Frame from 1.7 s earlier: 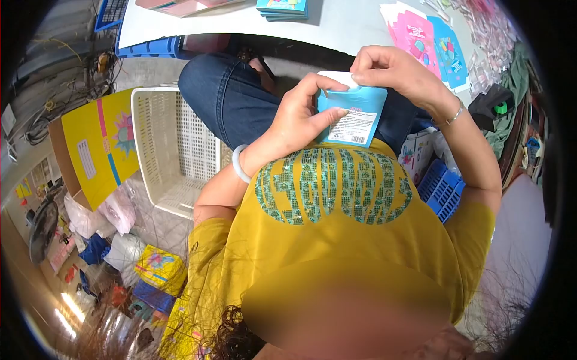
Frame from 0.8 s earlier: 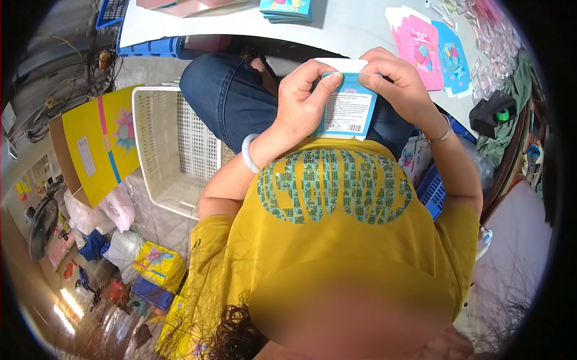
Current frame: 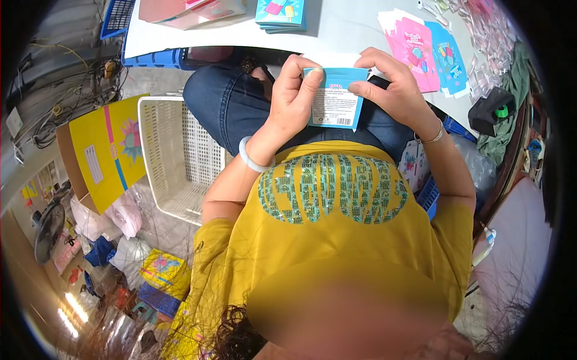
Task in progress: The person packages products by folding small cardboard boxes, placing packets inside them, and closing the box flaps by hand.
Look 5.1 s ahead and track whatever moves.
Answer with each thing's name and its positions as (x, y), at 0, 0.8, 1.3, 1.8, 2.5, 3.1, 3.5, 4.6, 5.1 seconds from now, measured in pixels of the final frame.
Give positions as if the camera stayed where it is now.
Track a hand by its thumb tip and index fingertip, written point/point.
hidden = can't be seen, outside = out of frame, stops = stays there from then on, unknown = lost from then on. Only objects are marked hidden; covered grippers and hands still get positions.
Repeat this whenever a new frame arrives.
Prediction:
small blue cardboard box: (335, 97) (330, 68) (341, 104) (345, 112) (339, 119) (341, 114) (334, 106) (332, 109) (329, 114)
left hand: (319, 74)/(319, 75) (354, 102)/(297, 32) (331, 137)/(351, 71) (329, 115)/(315, 85) (316, 128)/(317, 111) (318, 124)/(321, 104) (315, 107)/(313, 89) (319, 99)/(315, 77) (318, 109)/(314, 102)
right hand: (351, 87)/(358, 76) (345, 74)/(356, 71) (363, 91)/(348, 78) (349, 98)/(350, 91) (332, 105)/(330, 103) (353, 103)/(347, 96) (355, 86)/(354, 82) (342, 72)/(337, 78) (339, 90)/(343, 88)

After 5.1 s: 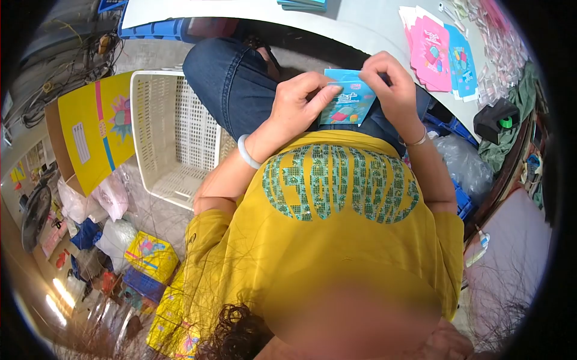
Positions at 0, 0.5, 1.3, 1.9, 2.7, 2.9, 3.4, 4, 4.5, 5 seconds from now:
small blue cardboard box: (348, 99) (347, 100) (343, 105) (335, 101) (334, 74) (335, 79) (334, 77) (343, 84) (365, 90) (361, 26)
left hand: (337, 92)/(333, 84) (335, 88)/(332, 81) (333, 90)/(327, 68) (323, 84)/(327, 72) (287, 47)/(343, 51) (289, 58)/(357, 65) (299, 59)/(346, 55) (322, 76)/(353, 59) (336, 88)/(369, 78) outside/(373, 24)
right hand: (361, 75)/(365, 74) (360, 79)/(365, 82) (349, 85)/(350, 71) (349, 100)/(351, 85) (355, 126)/(356, 111) (393, 72)/(400, 56) (389, 69)/(393, 59) (373, 98)/(366, 84) (366, 38)/(366, 56) outside

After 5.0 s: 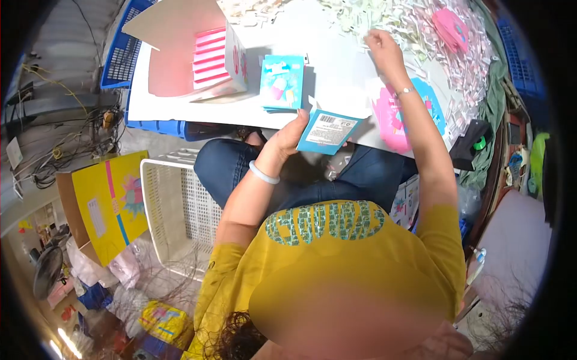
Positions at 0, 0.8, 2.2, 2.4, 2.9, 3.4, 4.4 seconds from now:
small blue cardboard box: (330, 130) (330, 133) (328, 132) (330, 132) (335, 130) (334, 129) (320, 137)
bunch of small white packets: hidden hidden (401, 48) (438, 66) (442, 79) (424, 82) (318, 13)
left hand: (298, 107)/(341, 120) (300, 110)/(340, 123) (301, 107)/(342, 120) (300, 109)/(342, 116) (310, 105)/(347, 117) (306, 104)/(346, 115) (291, 118)/(337, 125)
right hand: (365, 38)/(372, 34) (354, 59)/(343, 51) (398, 56)/(401, 43) (434, 70)/(437, 60) (440, 81)/(445, 80) (424, 69)/(423, 76) (320, 19)/(316, 14)

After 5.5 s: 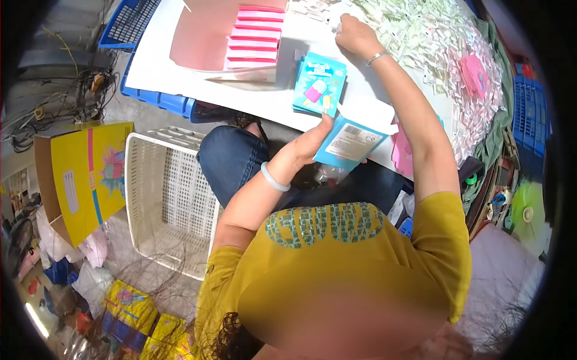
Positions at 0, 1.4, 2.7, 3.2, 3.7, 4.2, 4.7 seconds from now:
small blue cardboard box: (351, 141) (360, 206) (340, 216) (341, 222) stops
bunch of small white packets: (339, 28) (367, 186) (345, 198) (349, 205) (350, 205) hidden hidden
left hand: (323, 112)/(366, 125) (338, 193)/(373, 179) (329, 216)/(334, 197) (332, 218)/(333, 205) (336, 219)/(340, 202) (333, 219)/(336, 209) (334, 212)/(337, 199)
right hand: (342, 31)/(344, 22) (387, 194)/(388, 193) (360, 208)/(358, 200) (362, 209)/(362, 206) (365, 201)/(363, 198) (356, 213)/(359, 208) (358, 212)/(359, 201)

